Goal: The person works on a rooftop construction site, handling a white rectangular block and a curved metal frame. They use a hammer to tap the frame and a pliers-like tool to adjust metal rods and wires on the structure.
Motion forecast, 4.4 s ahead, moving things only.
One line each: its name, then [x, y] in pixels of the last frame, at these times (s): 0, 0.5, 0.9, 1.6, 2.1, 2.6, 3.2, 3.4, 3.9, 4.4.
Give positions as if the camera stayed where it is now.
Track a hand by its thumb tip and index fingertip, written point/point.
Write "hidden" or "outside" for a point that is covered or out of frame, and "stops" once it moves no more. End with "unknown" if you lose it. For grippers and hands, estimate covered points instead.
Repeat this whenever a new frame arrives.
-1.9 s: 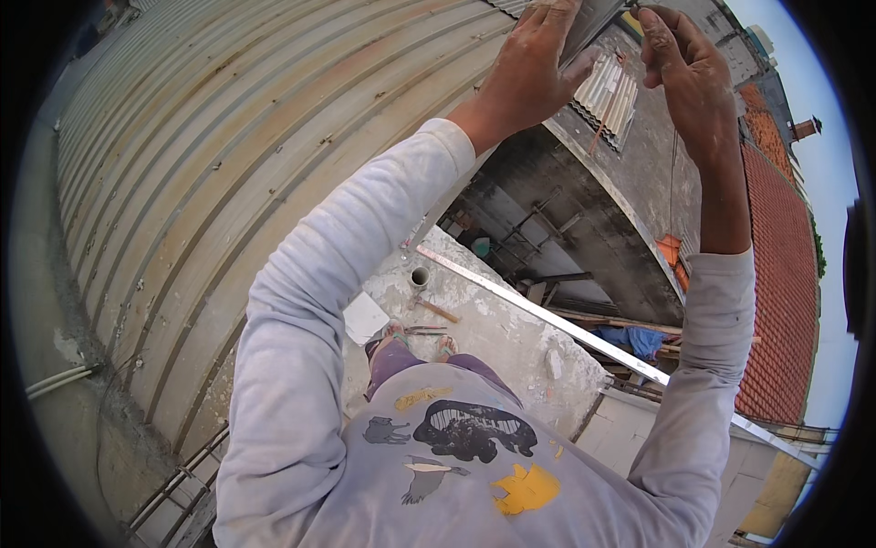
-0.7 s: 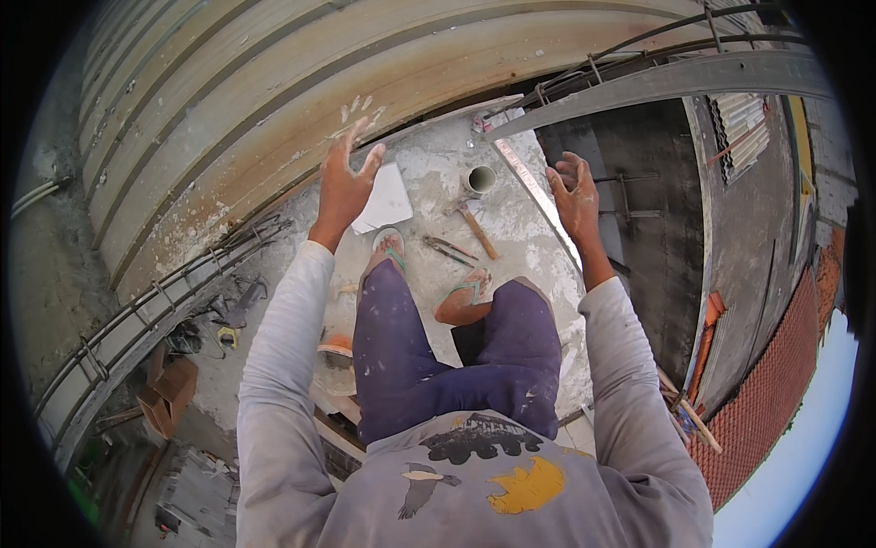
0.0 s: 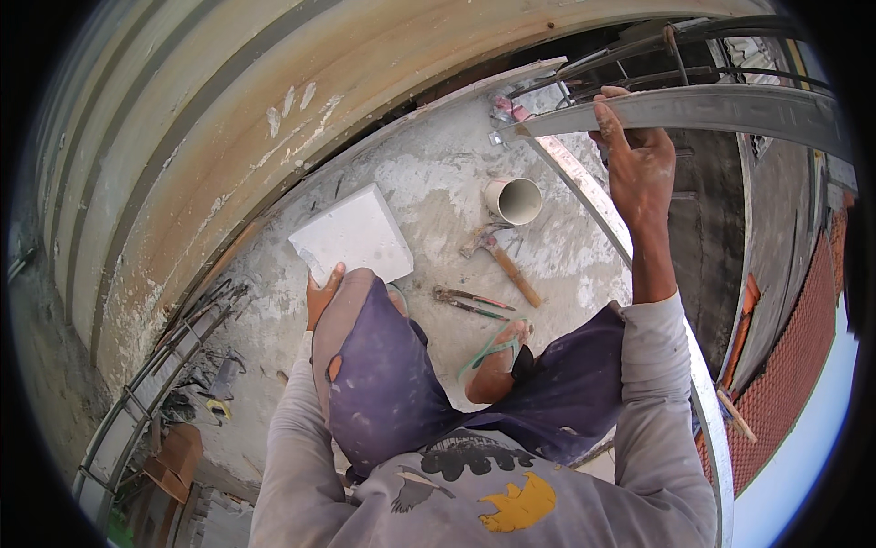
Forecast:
white rectangular block: [352, 240] [352, 231] [382, 199] [456, 135] [460, 140] [472, 124] [489, 124] [491, 118] [467, 122] [466, 130]
left hand: [343, 264]/[324, 255] [338, 270]/[317, 265] [363, 246]/[351, 236] [430, 189]/[387, 154] [427, 189]/[392, 157] [429, 184]/[393, 144] [464, 170]/[455, 116] [472, 162]/[465, 104] [441, 187]/[416, 129] [433, 174]/[403, 134]
right hand: [597, 108]/[601, 97] [593, 110]/[595, 100] [596, 113]/[598, 103] [600, 119]/[603, 106] [604, 125]/[607, 110] [601, 125]/[605, 112] [607, 125]/[610, 116] [607, 127]/[607, 120] [604, 133]/[608, 122] [605, 115]/[606, 106]

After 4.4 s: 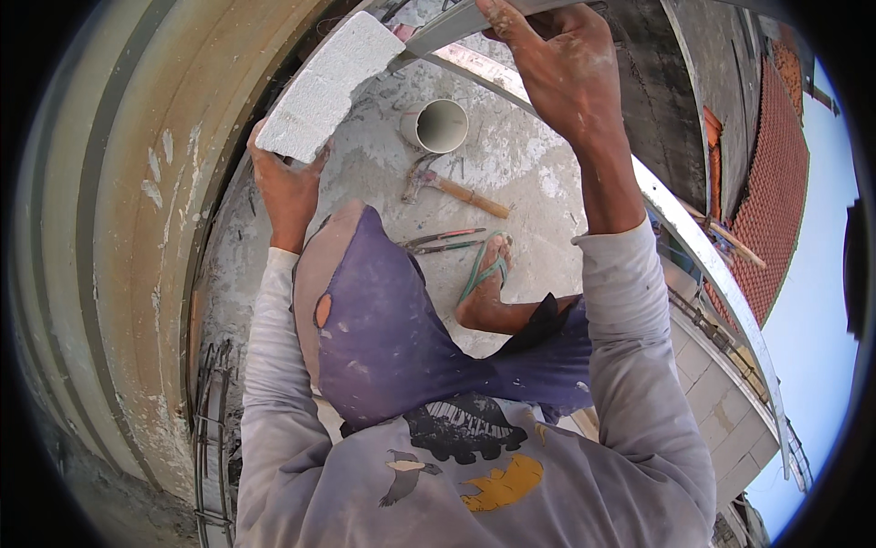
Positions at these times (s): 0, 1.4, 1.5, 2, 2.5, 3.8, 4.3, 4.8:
right hand: outside [487, 15]/outside [490, 15]/outside [490, 23]/outside [493, 19]/[498, 4] [488, 26]/[491, 11] stops

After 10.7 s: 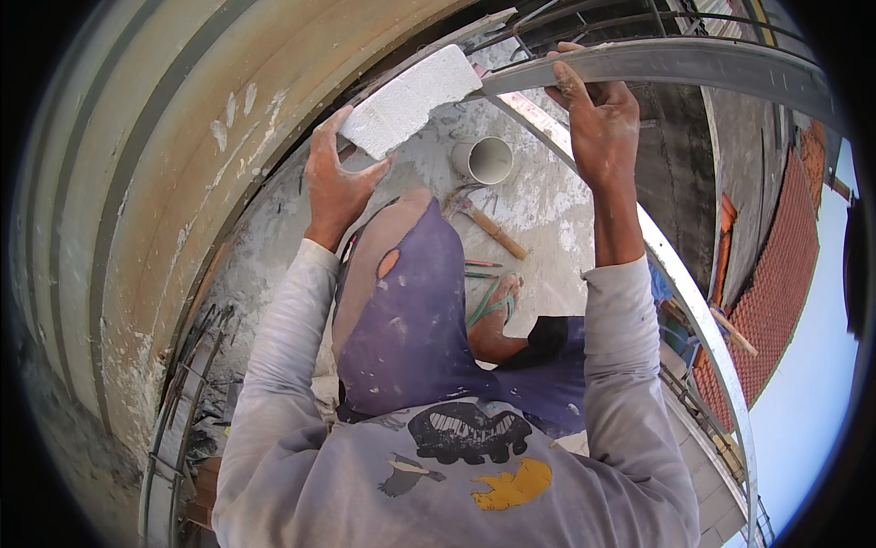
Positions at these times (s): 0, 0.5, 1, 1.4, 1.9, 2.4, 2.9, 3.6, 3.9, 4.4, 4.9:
white rectangular block: [409, 100] [339, 210] [351, 210] [333, 219] stops
left hand: [387, 154]/[346, 108] [317, 252]/[291, 218] [311, 235]/[298, 216] [428, 135]/[441, 108] [437, 135]/[441, 106] [440, 116]/[442, 100] [446, 115]/[443, 97] [443, 109]/[443, 100] stops
right hand: [557, 65]/[561, 51] [552, 67]/[559, 52] [552, 68]/[558, 52] [560, 62]/[562, 47] [561, 138]/[575, 122] [503, 198]/[511, 197] [455, 113]/[456, 101] [480, 213]/[492, 200] [454, 133]/[459, 122] [447, 107]/[449, 103] [486, 246]/[495, 230]

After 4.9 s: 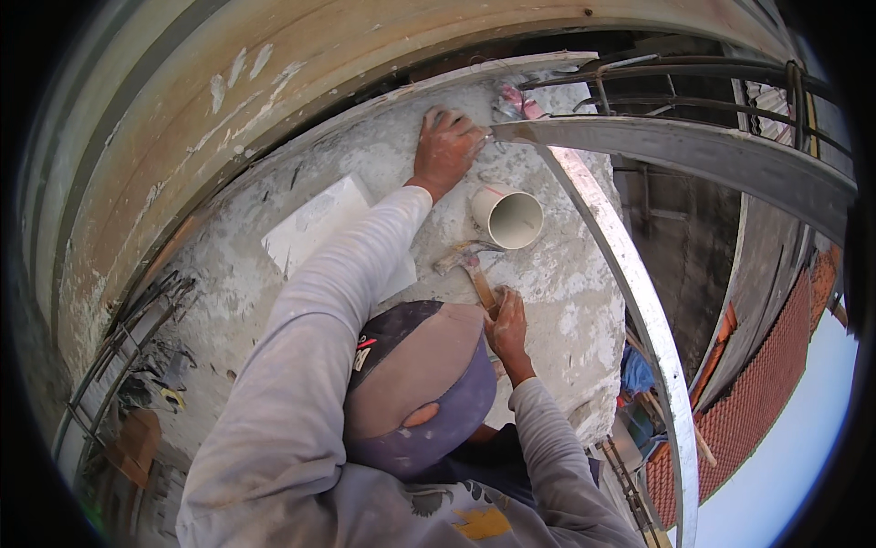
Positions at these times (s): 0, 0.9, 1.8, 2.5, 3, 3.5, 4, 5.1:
wooden-handled claw hammer: [479, 281] [519, 169] [514, 174] [511, 171] [509, 173] [509, 169] [458, 194] [452, 182]
left hand: [480, 142]/[484, 133] [478, 140]/[478, 133] [473, 140]/[473, 132] [472, 142]/[475, 132] [470, 141]/[476, 131] [474, 137]/[475, 128] [469, 138]/[475, 125] [462, 133]/[467, 124]
right hand: [482, 307]/[497, 293] [534, 214]/[546, 207] [529, 212]/[545, 207] [528, 213]/[543, 206] [526, 213]/[543, 206] [526, 214]/[540, 204] [442, 232]/[459, 224] [430, 217]/[449, 212]

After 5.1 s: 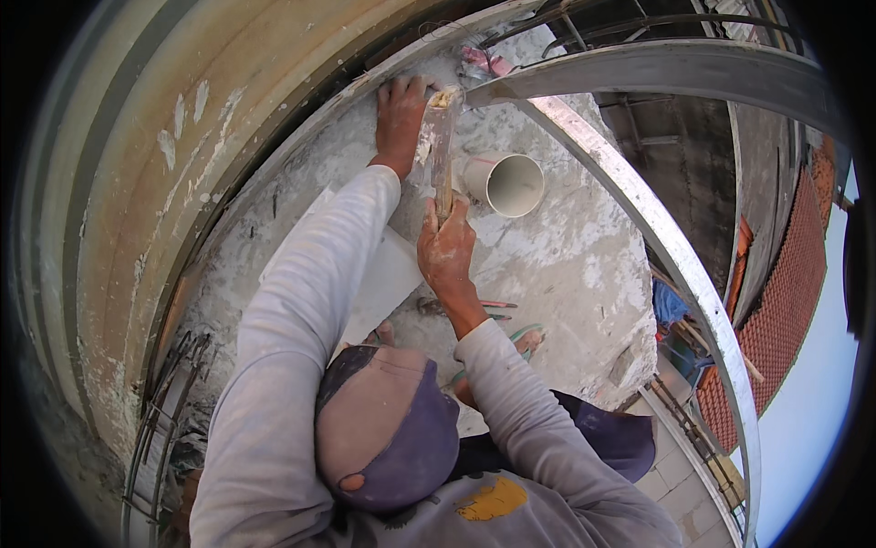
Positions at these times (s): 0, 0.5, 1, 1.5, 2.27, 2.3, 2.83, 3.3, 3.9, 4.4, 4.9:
wooden-handled claw hammer: [441, 162] [453, 156] [434, 162] [447, 157] [438, 165] [438, 167] [451, 156] [456, 157] [456, 152] [472, 258] [471, 256]
left hand: [437, 109]/[441, 99] [442, 112]/[444, 98] [433, 107]/[433, 93] [435, 114]/[443, 98] [433, 108]/[439, 96] [434, 109]/[440, 97] [437, 114]/[443, 102] [438, 109]/[442, 97] [440, 108]/[447, 97] [498, 63]/[506, 33] [724, 114]/[724, 33]
right hand: [429, 204]/[446, 194] [439, 200]/[454, 193] [429, 208]/[444, 197] [439, 198]/[453, 194] [428, 211]/[442, 202] [430, 208]/[445, 200] [434, 206]/[448, 202] [436, 198]/[450, 193] [436, 201]/[451, 196] [477, 294]/[488, 280] [478, 288]/[489, 271]

